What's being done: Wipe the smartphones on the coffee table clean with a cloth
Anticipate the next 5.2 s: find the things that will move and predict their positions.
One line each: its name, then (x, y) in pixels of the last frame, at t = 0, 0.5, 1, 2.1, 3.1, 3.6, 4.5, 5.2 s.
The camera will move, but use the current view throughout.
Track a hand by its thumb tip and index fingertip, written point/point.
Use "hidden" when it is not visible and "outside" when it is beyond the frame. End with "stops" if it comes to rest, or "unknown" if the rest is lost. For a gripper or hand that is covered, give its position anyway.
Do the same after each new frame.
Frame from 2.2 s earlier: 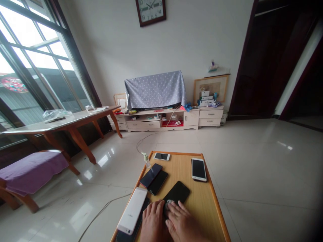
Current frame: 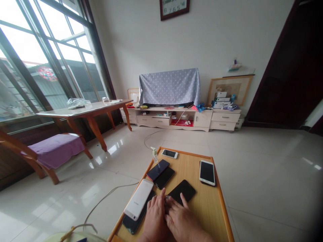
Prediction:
small white cloth: (167, 198) (167, 198) (168, 198) (170, 194) (174, 189) (179, 188) (184, 182) (188, 194)
left hand: (167, 214)/(165, 190) (167, 213)/(164, 190) (167, 212)/(165, 190) (169, 211)/(167, 191) (172, 213)/(168, 192) (173, 216)/(169, 194) stops
right hand: (166, 216)/(158, 208) (167, 214)/(158, 210) (167, 213)/(159, 210) (171, 205)/(165, 196) (174, 199)/(170, 190) (179, 197)/(175, 189) (182, 193)/(180, 183) (184, 207)/(182, 196)

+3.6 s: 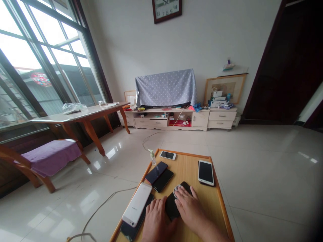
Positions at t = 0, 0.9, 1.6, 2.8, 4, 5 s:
small white cloth: (177, 190) (182, 184) (186, 197) (178, 197) (158, 203) (163, 198)
black smartphone: (177, 199) (178, 199) (179, 199) (178, 199) (166, 203) (163, 205)
left hand: (172, 220)/(167, 198) (173, 220)/(168, 199) (172, 221)/(168, 200) (168, 220)/(166, 199) (160, 227)/(157, 202) (156, 222)/(155, 202)
right hand: (177, 200)/(173, 191) (180, 195)/(177, 186) (182, 211)/(180, 198) (174, 209)/(173, 198) (155, 214)/(153, 205) (160, 207)/(160, 199)

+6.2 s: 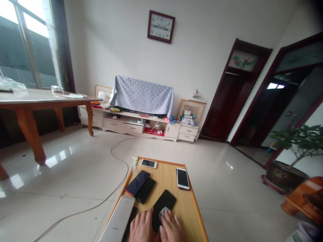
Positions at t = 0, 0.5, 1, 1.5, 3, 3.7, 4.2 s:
small white cloth: (165, 214) (179, 217) (191, 226) (188, 236) (192, 236) outside (188, 241)
black smartphone: (163, 209) (174, 218) (185, 228) (185, 228) (180, 228) stops
left hand: (153, 232)/(151, 210) outside/(169, 232) outside outside outside stops
right hand: (161, 227)/(158, 215) (179, 231)/(174, 216) (193, 241)/(186, 223) outside/(182, 230) outside/(186, 232) outside outside

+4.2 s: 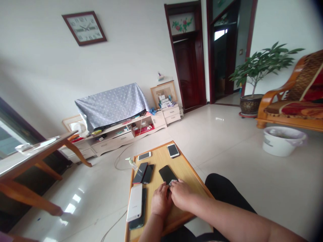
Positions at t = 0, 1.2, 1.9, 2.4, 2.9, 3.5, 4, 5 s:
small white cloth: (173, 183) (170, 183) (169, 187) (169, 187) (168, 187) (170, 178) (169, 177) (173, 175)
left hand: (170, 193)/(170, 188) (171, 195)/(169, 187) (170, 196)/(168, 187) (170, 196)/(167, 184) (171, 197)/(165, 183) (170, 196)/(165, 181) (170, 196)/(164, 181) (171, 194)/(163, 184)
right hand: (172, 194)/(168, 188) (171, 190)/(168, 187) (170, 194)/(168, 192) (169, 195)/(166, 190) (168, 194)/(166, 191) (169, 184)/(167, 183) (169, 182)/(166, 182) (170, 182)/(168, 180)

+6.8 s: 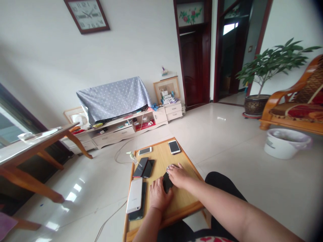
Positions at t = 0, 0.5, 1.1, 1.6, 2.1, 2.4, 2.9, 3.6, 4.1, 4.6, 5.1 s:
small white cloth: (170, 168) (175, 170) (175, 173) (171, 176) (165, 178) (165, 171) (165, 171) (164, 185) (162, 186) stops
black smartphone: (169, 179) (170, 178) (170, 178) (169, 178) (167, 181) (165, 182) (164, 184) (166, 181) (166, 180) stops
left hand: (169, 190)/(164, 179) (168, 190)/(165, 180) (168, 190)/(165, 181) (166, 191)/(164, 182) (166, 193)/(162, 184) (165, 196)/(161, 185) (165, 197)/(161, 186) (163, 194)/(160, 186) stops
right hand: (169, 174)/(166, 171) (175, 177)/(171, 171) (174, 181)/(171, 176) (168, 180)/(166, 179) (163, 181)/(162, 179) (164, 174)/(163, 174) (163, 176)/(162, 176) (164, 190)/(161, 188) (162, 192)/(159, 189) stops

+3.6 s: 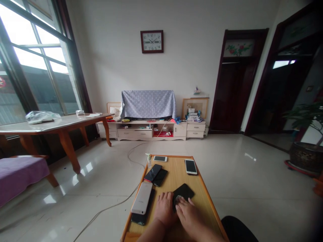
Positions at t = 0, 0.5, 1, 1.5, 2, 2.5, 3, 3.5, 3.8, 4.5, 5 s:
small white cloth: (179, 200) (178, 200) (177, 199) (178, 197) (178, 194) (180, 192) (183, 190) (178, 192) stops
left hand: (177, 209)/(175, 199) (176, 208)/(175, 198) (176, 207)/(176, 198) (177, 206)/(176, 197) (178, 207)/(176, 197) (180, 208)/(177, 197) (179, 206)/(173, 192) (177, 205)/(173, 190) (178, 206)/(173, 190) (177, 205)/(171, 186) (177, 206)/(173, 187)
right hand: (179, 205)/(175, 201) (177, 205)/(173, 201) (176, 203)/(171, 199) (178, 203)/(171, 199) (177, 199)/(171, 196) (179, 197)/(173, 194) (181, 194)/(177, 194) (177, 195)/(171, 193) (177, 196)/(171, 193) (176, 194)/(170, 192) (176, 193)/(171, 189)

